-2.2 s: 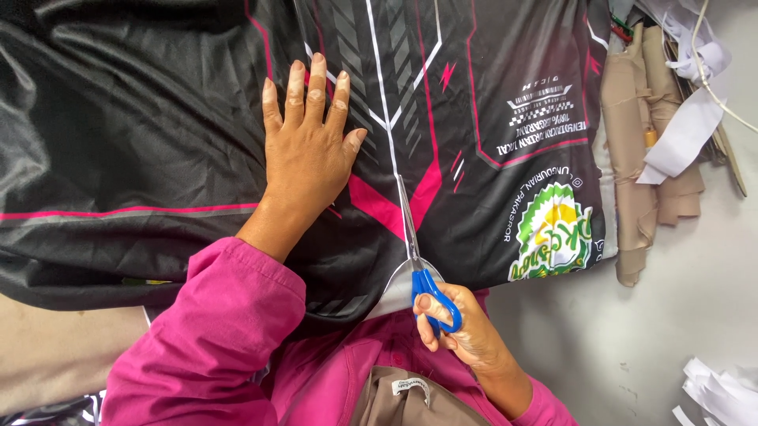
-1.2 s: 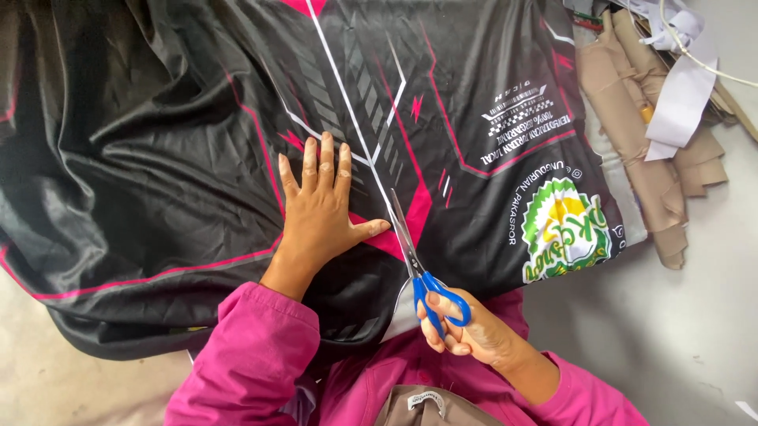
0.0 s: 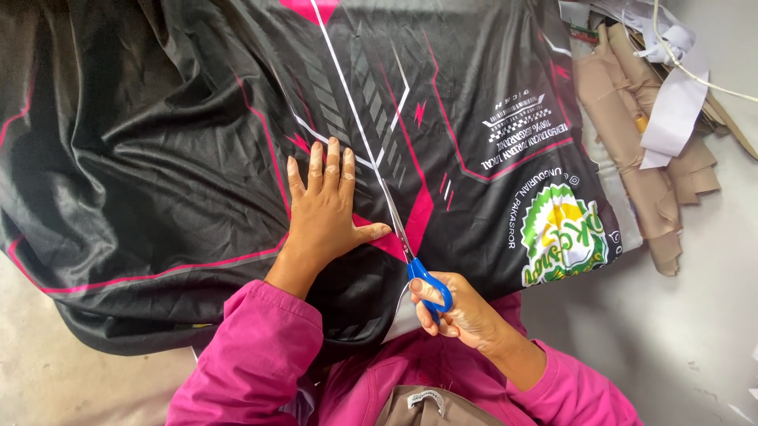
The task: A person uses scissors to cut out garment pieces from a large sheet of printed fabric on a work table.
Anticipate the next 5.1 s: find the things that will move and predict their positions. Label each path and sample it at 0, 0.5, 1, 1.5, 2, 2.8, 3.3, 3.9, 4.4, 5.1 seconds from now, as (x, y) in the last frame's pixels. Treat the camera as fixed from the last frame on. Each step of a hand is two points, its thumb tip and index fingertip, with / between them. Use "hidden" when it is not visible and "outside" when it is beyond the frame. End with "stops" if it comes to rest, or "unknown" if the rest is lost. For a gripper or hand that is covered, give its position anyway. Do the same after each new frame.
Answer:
blue-handled scissors: (412, 260) (405, 240) (404, 233) (402, 236) (400, 228) (389, 207) (389, 208) (382, 190) (377, 184) (371, 163)
left hand: (389, 231)/(347, 150) (389, 237)/(348, 152) (389, 236)/(348, 152) (388, 237)/(347, 153) (387, 237)/(347, 153) (380, 217)/(348, 155) (374, 214)/(349, 156) stops
right hand: (411, 281)/(414, 300) (408, 253)/(404, 280) (404, 249)/(404, 272) (401, 253)/(406, 275) (402, 239)/(400, 267) (391, 219)/(390, 247) (388, 224)/(391, 247) (381, 198)/(380, 231) (374, 194)/(379, 221) (369, 168)/(370, 201)

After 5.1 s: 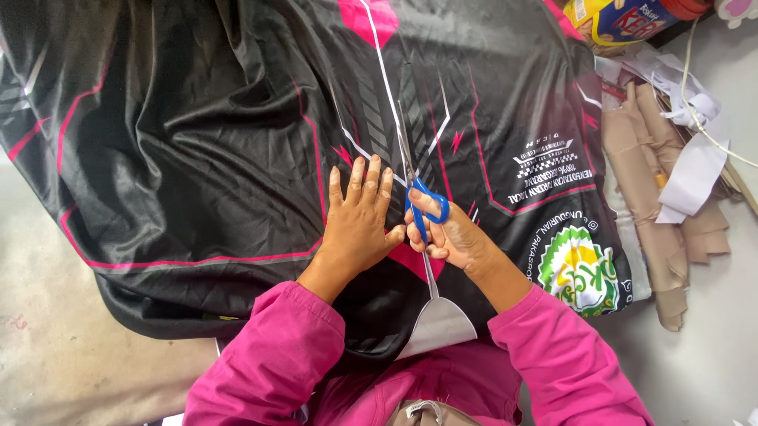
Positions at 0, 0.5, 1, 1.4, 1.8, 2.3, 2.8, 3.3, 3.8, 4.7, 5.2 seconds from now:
blue-handled scissors: (413, 181) (410, 170) (410, 158) (403, 137) (402, 140) (397, 115) (395, 111) (392, 93) (389, 82) (422, 130) (607, 280)
right hand: (412, 185)/(405, 217) (407, 177)/(404, 206) (408, 165)/(402, 197) (399, 141)/(397, 177) (395, 148)/(398, 177) (395, 116)/(393, 156) (389, 117)/(392, 150) (389, 94)/(389, 134) (386, 86)/(388, 124) (408, 140)/(413, 158) (574, 302)/(593, 303)

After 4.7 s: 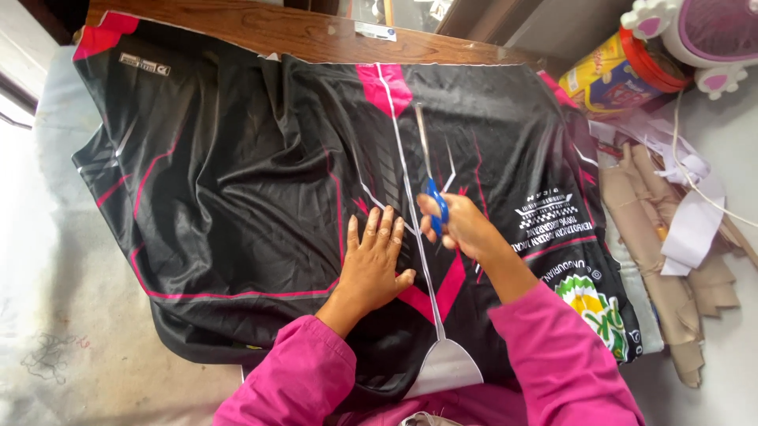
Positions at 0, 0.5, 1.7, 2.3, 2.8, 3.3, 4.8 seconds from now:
blue-handled scissors: (431, 186) (613, 331) outside (570, 393) (490, 342) (452, 282) (444, 268)
black and pink printed jersey fabric: (355, 217) (355, 217) (394, 296) (385, 279) (396, 278) (383, 275) (383, 275)
left hand: (414, 275)/(401, 220) (395, 339)/(393, 311) outside (306, 187)/(302, 190) (415, 207)/(415, 181) (386, 184)/(370, 157) (386, 184)/(368, 156)
right hand: (418, 195)/(423, 210) (581, 351)/(601, 353) outside outside/(547, 420) (493, 363)/(483, 378) (455, 294)/(451, 317) (442, 282)/(445, 300)

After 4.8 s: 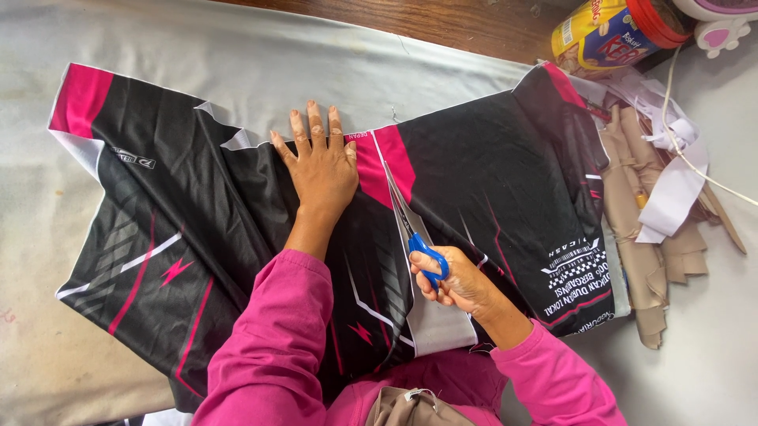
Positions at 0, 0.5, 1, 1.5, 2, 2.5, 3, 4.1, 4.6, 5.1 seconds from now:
blue-handled scissors: (413, 235) (406, 214) (406, 215) (407, 218) (406, 217) (405, 213) (399, 205) (395, 199) (425, 222) (574, 358)
black and pink printed jersey fabric: (353, 243) (353, 243) (353, 243) (353, 243) (353, 243) (353, 243) (353, 243) (353, 243) (353, 243) (369, 245)
left hand: (353, 143)/(332, 109) (353, 143)/(332, 111) (352, 143)/(332, 110) (352, 143)/(331, 111) (351, 144)/(331, 110) (351, 143)/(330, 111) (352, 144)/(330, 110) (350, 144)/(330, 110) (354, 147)/(333, 111) (318, 180)/(302, 179)
right hand: (410, 250)/(414, 268) (408, 226)/(406, 251) (408, 229)/(409, 251) (404, 235)/(409, 252) (401, 235)/(407, 251) (406, 225)/(407, 248) (395, 217)/(400, 237) (391, 210)/(395, 230) (419, 244)/(421, 261) (556, 381)/(555, 393)

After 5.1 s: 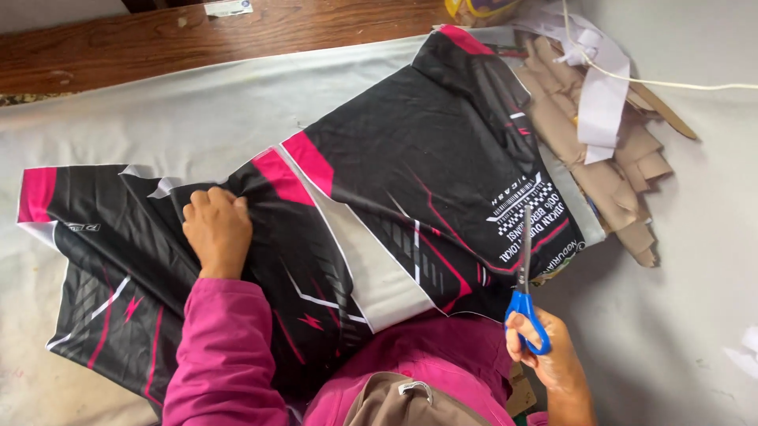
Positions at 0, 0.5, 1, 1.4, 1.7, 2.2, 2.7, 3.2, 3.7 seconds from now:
blue-handled scissors: (522, 292) (543, 316) (551, 326) (533, 313) (536, 313) (507, 309) (477, 300) (471, 296) (528, 242)
black and pink printed jersey fabric: (314, 243) (357, 237) (422, 208) (296, 198) (315, 212) (300, 225) (140, 260) outside hidden
left hand: (241, 199)/(228, 202) (395, 239)/(408, 189) (326, 36)/outside (191, 106)/(198, 68) (305, 228)/(278, 187) (275, 253)/(273, 239) (230, 260)/(152, 244) outside (212, 416)/outside
right hand: (509, 319)/(513, 331) (531, 340)/(528, 350) (538, 349)/(531, 357) (524, 335)/(517, 345) (525, 337)/(519, 348) (500, 335)/(497, 346) (472, 326)/(472, 337) (466, 322)/(469, 334) (510, 269)/(510, 267)

